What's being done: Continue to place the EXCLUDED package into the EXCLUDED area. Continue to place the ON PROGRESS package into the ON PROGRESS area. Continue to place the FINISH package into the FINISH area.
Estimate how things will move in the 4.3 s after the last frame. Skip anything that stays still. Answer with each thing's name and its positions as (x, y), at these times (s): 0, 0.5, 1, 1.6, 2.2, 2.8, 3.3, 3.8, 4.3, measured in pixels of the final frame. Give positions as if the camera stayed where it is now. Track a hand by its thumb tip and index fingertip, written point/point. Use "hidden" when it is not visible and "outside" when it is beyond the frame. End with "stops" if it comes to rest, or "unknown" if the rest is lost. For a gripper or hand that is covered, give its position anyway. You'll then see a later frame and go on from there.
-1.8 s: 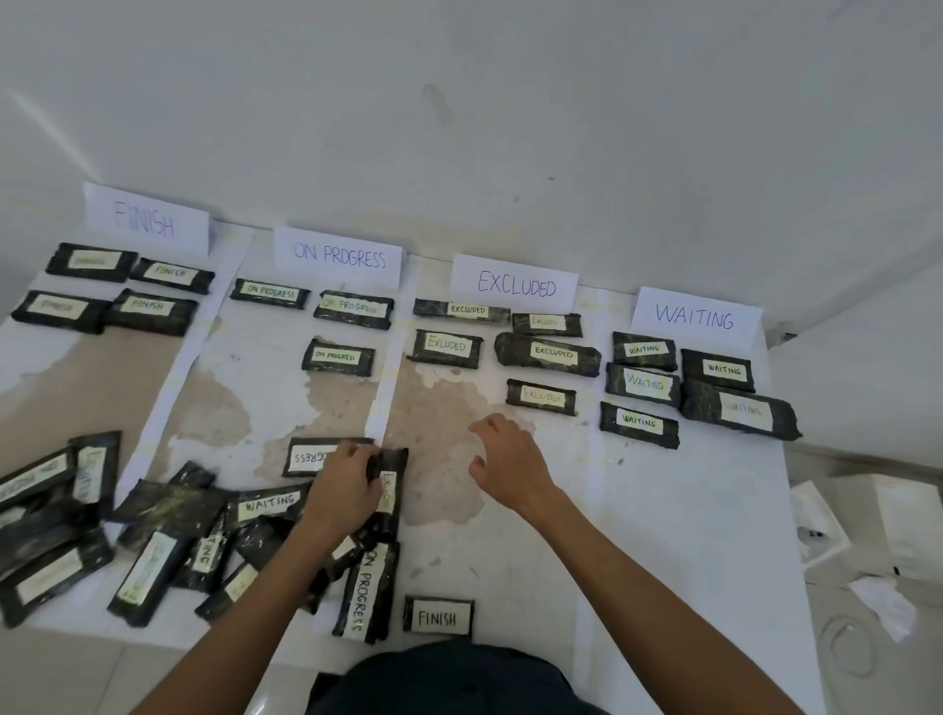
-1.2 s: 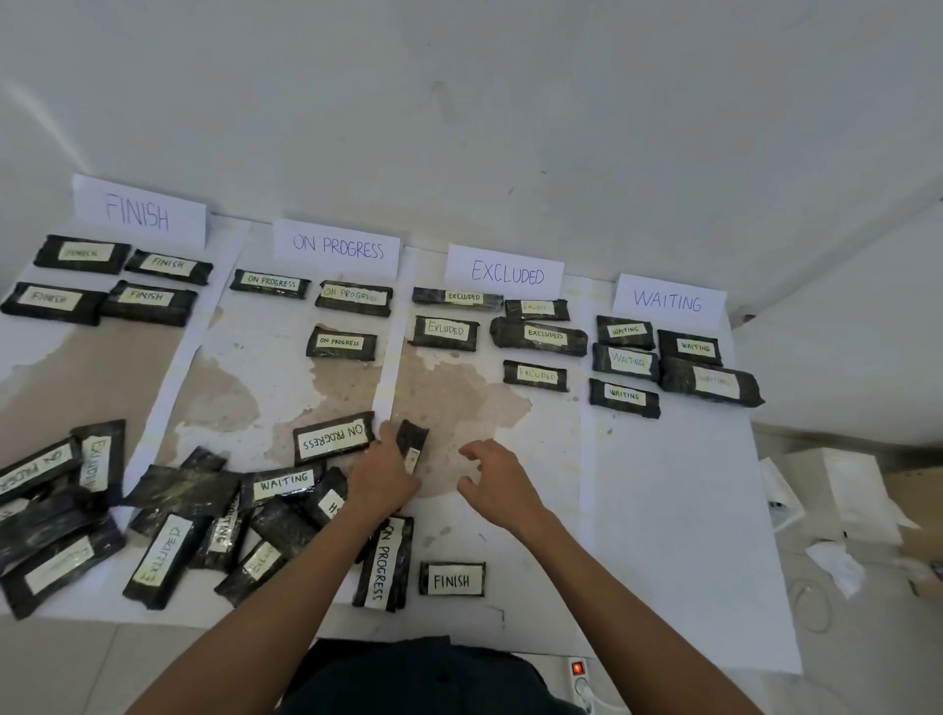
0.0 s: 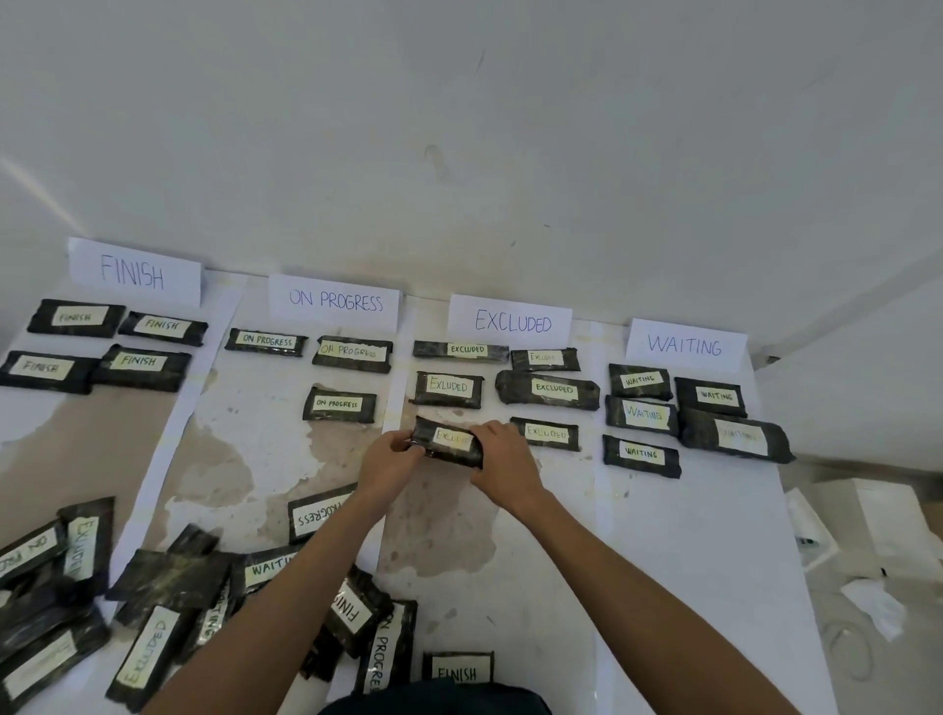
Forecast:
black ON PROGRESS package: (323, 512) (323, 512) (337, 505) (333, 498) (262, 481) (256, 414) (271, 392) (252, 387) (256, 388)
left hand: (419, 446)/(419, 432) (416, 433)/(415, 422) (319, 484)/(312, 470) (291, 512)/(281, 486) (235, 480)/(254, 465) (219, 431)/(235, 388) (242, 404)/(259, 364) (245, 417)/(266, 391) (276, 545)/(292, 515)
right hand: (472, 469)/(471, 428) (477, 441)/(461, 404) (403, 488)/(392, 446) (338, 533)/(351, 484) (259, 467)/(283, 434) (264, 401)/(276, 392) (286, 388)/(288, 372) (298, 421)/(295, 407) (340, 575)/(358, 532)

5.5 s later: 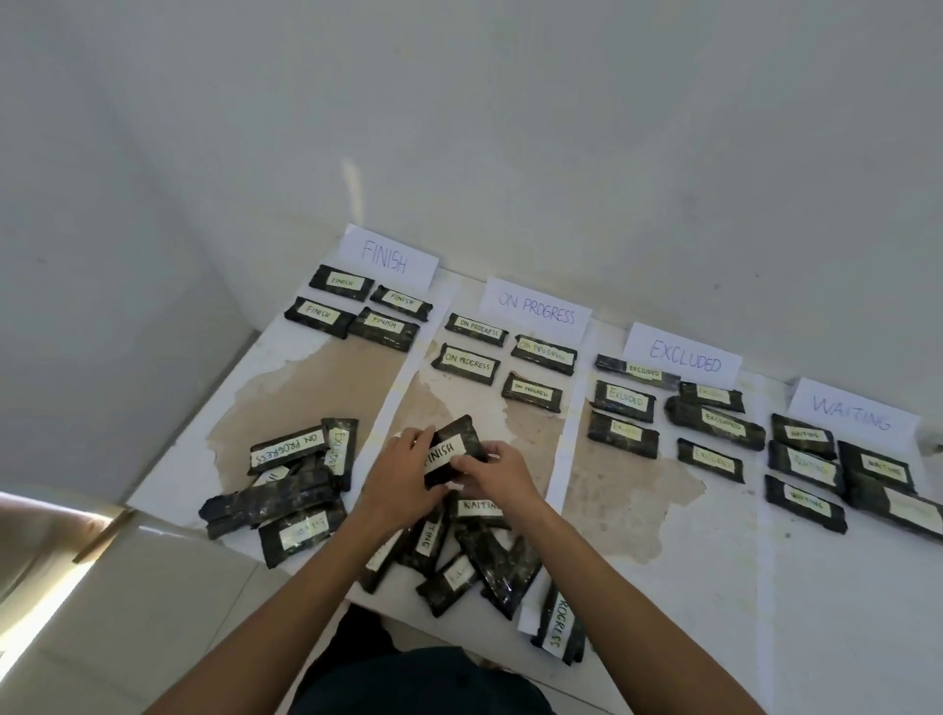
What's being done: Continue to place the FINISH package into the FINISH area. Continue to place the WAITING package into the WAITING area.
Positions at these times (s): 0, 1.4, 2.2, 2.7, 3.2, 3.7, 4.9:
black FINISH package: (446, 451) (367, 370) stops
black ON PROGRESS package: (287, 448) (287, 449) (347, 406) (417, 396) (443, 393) (448, 396) (451, 398)
left hand: (449, 481)/(433, 423) (324, 419)/(335, 397) (345, 396)/(342, 386) (403, 392)/(400, 381) (426, 391)/(420, 380) (421, 402)/(420, 383) (482, 484)/(488, 459)
right hand: (452, 460)/(469, 451) (364, 407)/(369, 400) (345, 419)/(369, 400) (409, 422)/(432, 388) (445, 412)/(455, 381) (462, 417)/(464, 385) (510, 514)/(501, 481)

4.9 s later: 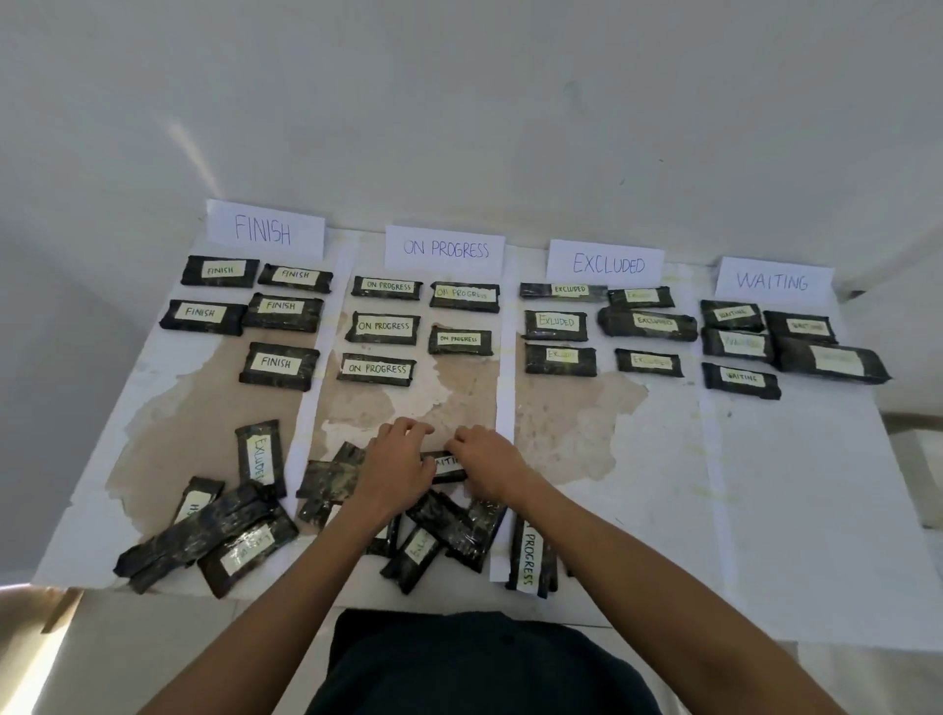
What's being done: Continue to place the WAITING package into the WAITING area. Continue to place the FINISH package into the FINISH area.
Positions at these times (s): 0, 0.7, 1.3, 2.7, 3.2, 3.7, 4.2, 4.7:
small black WAITING package: (445, 464) (705, 425) (827, 409) (826, 402) (826, 402) (826, 402) (826, 402) hidden
small black FINISH package: (602, 561) (602, 561) (602, 561) (602, 561) (596, 531) (484, 441) (292, 396) (203, 364)
left hand: (428, 455)/(430, 426) (620, 424)/(623, 393) (729, 416)/(739, 391) (589, 524)/(597, 501) (549, 517)/(556, 493) (439, 448)/(438, 416) (230, 412)/(232, 381) (171, 403)/(163, 366)
right hand: (467, 474)/(451, 443) (732, 445)/(714, 410) (857, 425)/(842, 396) (646, 557)/(630, 510) (615, 556)/(607, 522) (491, 462)/(487, 420) (294, 415)/(297, 380) (207, 378)/(208, 353)

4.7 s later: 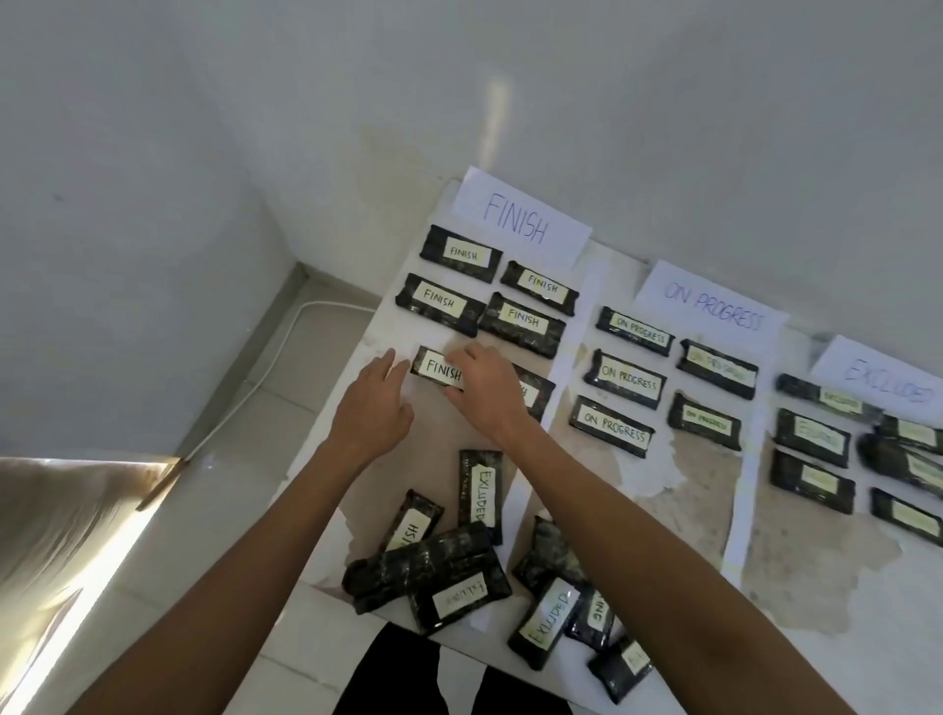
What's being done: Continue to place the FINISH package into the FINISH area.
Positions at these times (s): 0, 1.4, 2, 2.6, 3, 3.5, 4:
black FINISH package: (411, 526) (399, 490) (416, 467) (407, 401) (412, 405) (403, 403) (402, 403)
black EXCLUDED package: (480, 494) (480, 494) (480, 494) (480, 494) (480, 494) (479, 477) (504, 465)
left hand: (406, 404)/(401, 357) (377, 502)/(390, 480) (397, 475)/(411, 449) (392, 418)/(406, 376) (399, 416)/(415, 382) (417, 455)/(424, 428) (445, 488)/(453, 447)
right hand: (446, 386)/(448, 357) (415, 483)/(414, 457) (430, 451)/(434, 433) (462, 417)/(467, 408) (488, 451)/(495, 439) (450, 490)/(496, 457) (476, 486)/(516, 438)

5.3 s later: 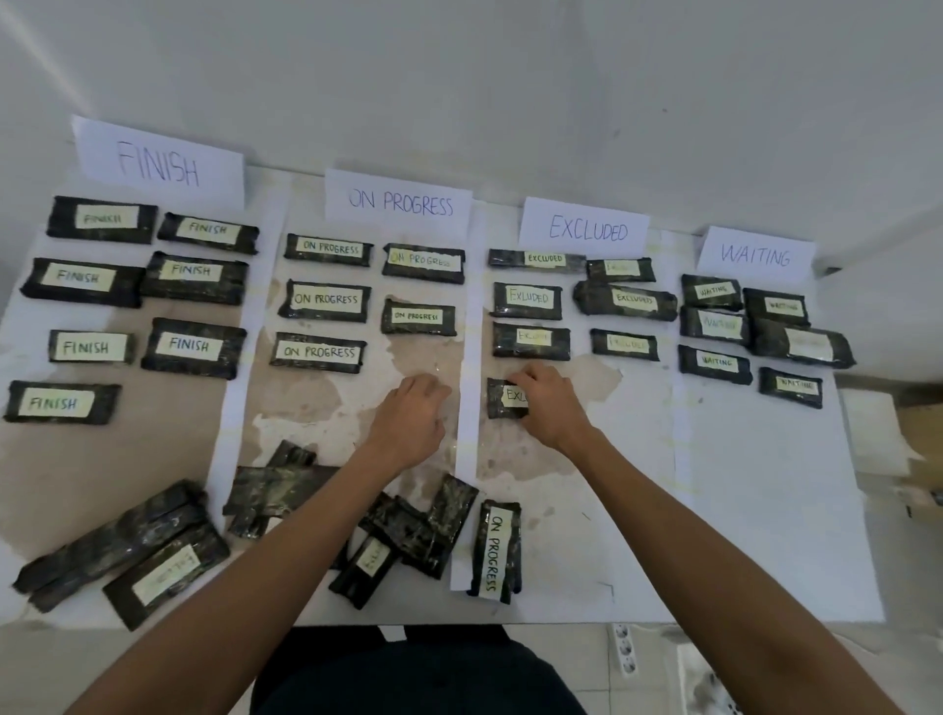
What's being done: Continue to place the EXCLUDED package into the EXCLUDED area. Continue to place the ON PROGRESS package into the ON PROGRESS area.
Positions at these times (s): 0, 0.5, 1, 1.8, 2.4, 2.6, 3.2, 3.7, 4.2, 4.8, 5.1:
black ON PROGRESS package: (495, 550) (495, 550) (496, 548) (459, 479) (411, 369) stops
wide black FINISH package: (277, 491) (277, 491) (277, 491) (277, 491) (277, 491) (305, 490) (290, 459) (313, 453) (252, 447) (185, 406) (186, 406)
left hand: (434, 418)/(445, 387) (445, 453)/(453, 425) (446, 504)/(455, 470) (436, 472)/(440, 458) (345, 409)/(344, 388) (339, 454)/(341, 423) (273, 469)/(283, 438) (293, 465)/(298, 427) (243, 468)/(178, 429) (167, 417)/(106, 402) (159, 415)/(98, 397)
right hand: (523, 413)/(511, 375) (506, 476)/(506, 433) (491, 551)/(513, 529) (460, 510)/(465, 457) (415, 393)/(412, 352) (414, 391)/(406, 351) (391, 432)/(387, 384) (394, 454)/(389, 409) (335, 458)/(325, 416) (263, 423)/(245, 396) (266, 428)/(250, 406)

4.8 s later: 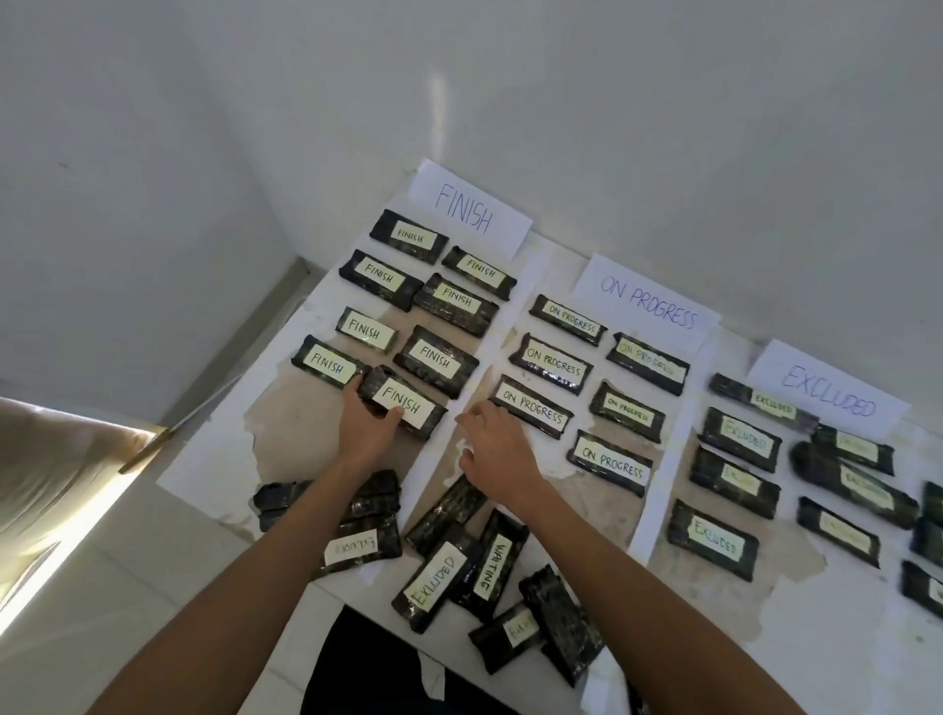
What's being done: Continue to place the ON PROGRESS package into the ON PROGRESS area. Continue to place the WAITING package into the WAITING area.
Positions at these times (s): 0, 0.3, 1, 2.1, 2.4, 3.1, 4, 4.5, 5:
long black WAITING package: (324, 498) (324, 498) (333, 495) (428, 459) (498, 498) (764, 607) outside outside outside
left hand: (399, 409)/(360, 377) (395, 405)/(357, 371) (342, 537)/(358, 473) (427, 492)/(432, 468) (479, 477)/(475, 450) (739, 575)/(730, 502) (911, 657)/(914, 590) (913, 662)/(919, 611) outside
right hand: (467, 448)/(460, 418) (465, 453)/(457, 427) (450, 467)/(440, 432) (418, 515)/(450, 465) (511, 547)/(534, 488) (777, 661)/(796, 606) outside outside outside

